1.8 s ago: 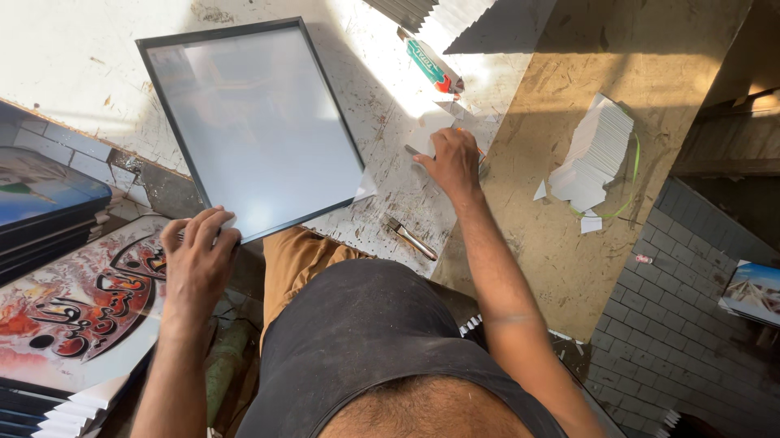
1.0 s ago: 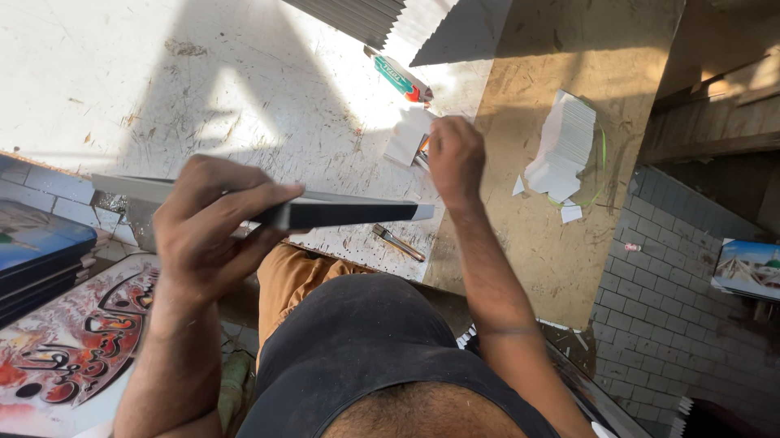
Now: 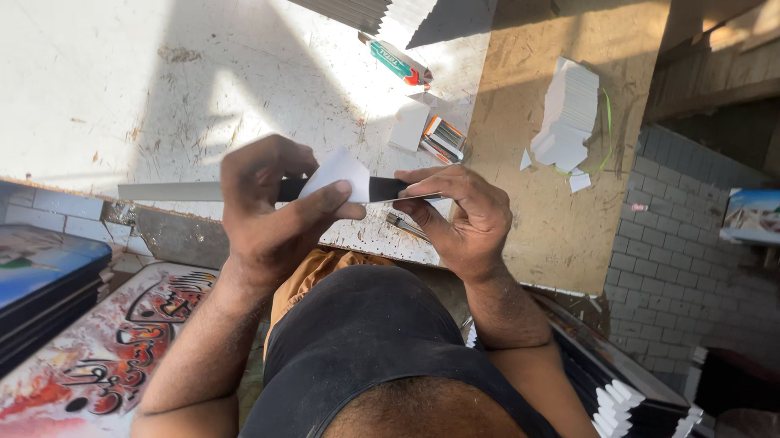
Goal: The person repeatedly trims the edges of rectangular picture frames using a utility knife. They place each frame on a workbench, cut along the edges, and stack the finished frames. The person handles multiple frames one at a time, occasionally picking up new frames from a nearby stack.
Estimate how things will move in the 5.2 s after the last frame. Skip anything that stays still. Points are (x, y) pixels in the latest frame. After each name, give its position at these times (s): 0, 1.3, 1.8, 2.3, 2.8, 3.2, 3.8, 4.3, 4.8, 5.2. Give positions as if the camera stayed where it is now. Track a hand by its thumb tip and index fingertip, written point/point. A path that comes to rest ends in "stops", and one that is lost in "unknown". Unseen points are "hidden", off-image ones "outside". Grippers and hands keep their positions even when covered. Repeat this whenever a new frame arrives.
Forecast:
black-edged picture frame: (290, 191) hidden (215, 150) (229, 148) (231, 150) (234, 150) (236, 141) (235, 153) (148, 213) (158, 167)
metal stapler: (407, 226) (418, 224) (400, 237) (377, 224) (362, 215) (360, 213) (376, 227) (383, 236) stops
white cardboard corner protector: (344, 178) hidden (334, 197) hidden hidden hidden (344, 192) (356, 183) (338, 168) hidden
right hand: (400, 208)/(414, 190) (403, 231)/(421, 216) (386, 245)/(404, 242) (369, 235)/(390, 243) (357, 229)/(379, 236) (354, 224)/(376, 233) (371, 237)/(396, 238) (411, 153)/(422, 138) (430, 129)/(431, 133) (422, 172)/(432, 153)

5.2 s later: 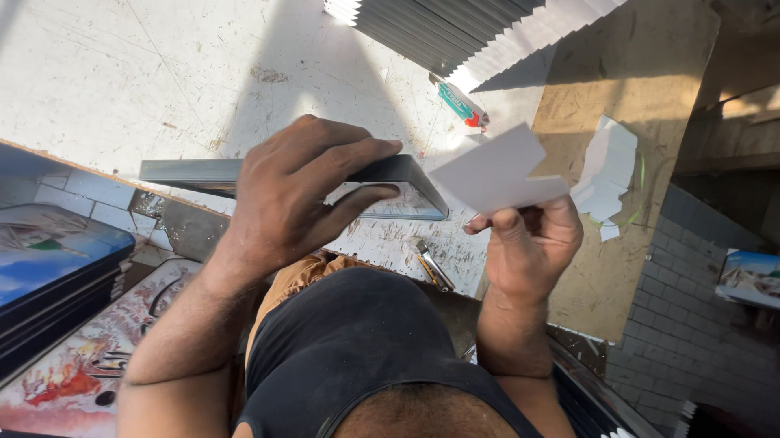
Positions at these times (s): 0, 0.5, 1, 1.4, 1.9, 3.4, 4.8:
black-edged picture frame: (299, 180) (317, 190) (343, 203) (340, 219) (330, 187) (292, 158) (298, 146)
metal stapler: (433, 265) (433, 265) (433, 265) (433, 265) (433, 265) (392, 243) (445, 264)
white cardboard corner protector: hidden hidden hidden hidden hidden (349, 81) (355, 64)
white cardboard corner protector: (494, 174) (415, 197) (415, 214) (422, 259) (354, 163) hidden (377, 217)
left hand: (391, 202)/(384, 150) (414, 210)/(393, 167) (412, 235)/(398, 217) (415, 277)/(426, 226) (347, 179)/(344, 158) (376, 242)/(366, 235) (263, 244)/(266, 235)
right hand: (503, 210)/(511, 195) (439, 212)/(458, 196) (435, 240)/(454, 213) (417, 230)/(409, 253) (445, 195)/(444, 199) (382, 249)/(400, 251) (433, 231)/(453, 237)

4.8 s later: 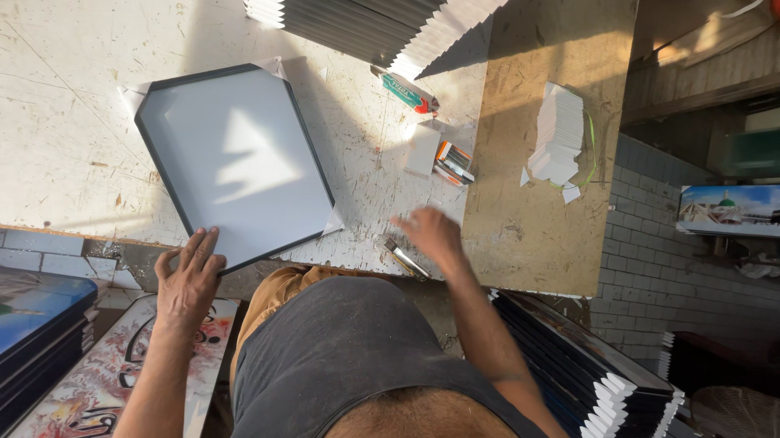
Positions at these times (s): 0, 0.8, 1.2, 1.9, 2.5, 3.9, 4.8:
black-edged picture frame: (234, 164) (258, 238) (260, 224) (241, 223) (247, 236) (252, 202) (233, 197)
metal stapler: (407, 258) (407, 258) (407, 258) (407, 258) (407, 258) (400, 247) (371, 247)
white cardboard corner protector: (275, 67) hidden hidden hidden hidden hidden (119, 157)
white cardboard corner protector: (334, 221) (381, 186) (419, 228) hidden hidden (414, 184) (313, 121)
white cardboard corner protector: (422, 150) (415, 144) (417, 124) hidden hidden (453, 217) hidden
left hand: (218, 274)/(219, 264) (200, 277)/(177, 255) (277, 236)/(245, 191) (354, 229)/(327, 175) (349, 252)/(334, 237) (345, 239)/(348, 208) (350, 247)/(340, 236)
right hand: (393, 225)/(416, 227) (421, 158)/(422, 159) (459, 135)/(461, 130) (405, 220)/(422, 200) (395, 243)/(410, 226) (391, 236)/(405, 231) (363, 255)/(385, 258)

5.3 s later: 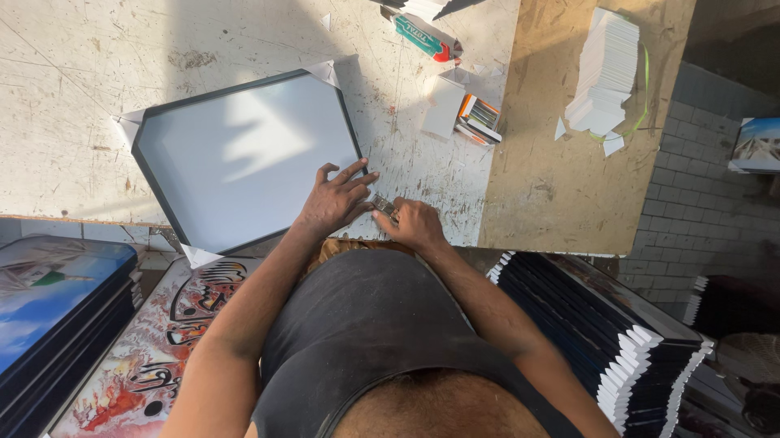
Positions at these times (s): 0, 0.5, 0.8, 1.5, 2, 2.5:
black-edged picture frame: (247, 161) (247, 164) (249, 162) (251, 156) (221, 186) (302, 5)
metal stapler: (386, 209) (384, 213) (383, 209) (413, 196) (432, 211) (484, 252)
white cardboard corner protector: hidden hidden hidden (362, 184) (344, 191) outside
left hand: (372, 211)/(360, 200) (371, 212)/(360, 200) (370, 211)/(360, 200) (336, 210)/(330, 188) (286, 206)/(272, 178) outside
right hand: (375, 218)/(399, 220) (373, 219)/(396, 220) (375, 216)/(397, 222) (403, 206)/(423, 200) (377, 209)/(396, 158) (549, 166)/(562, 119)

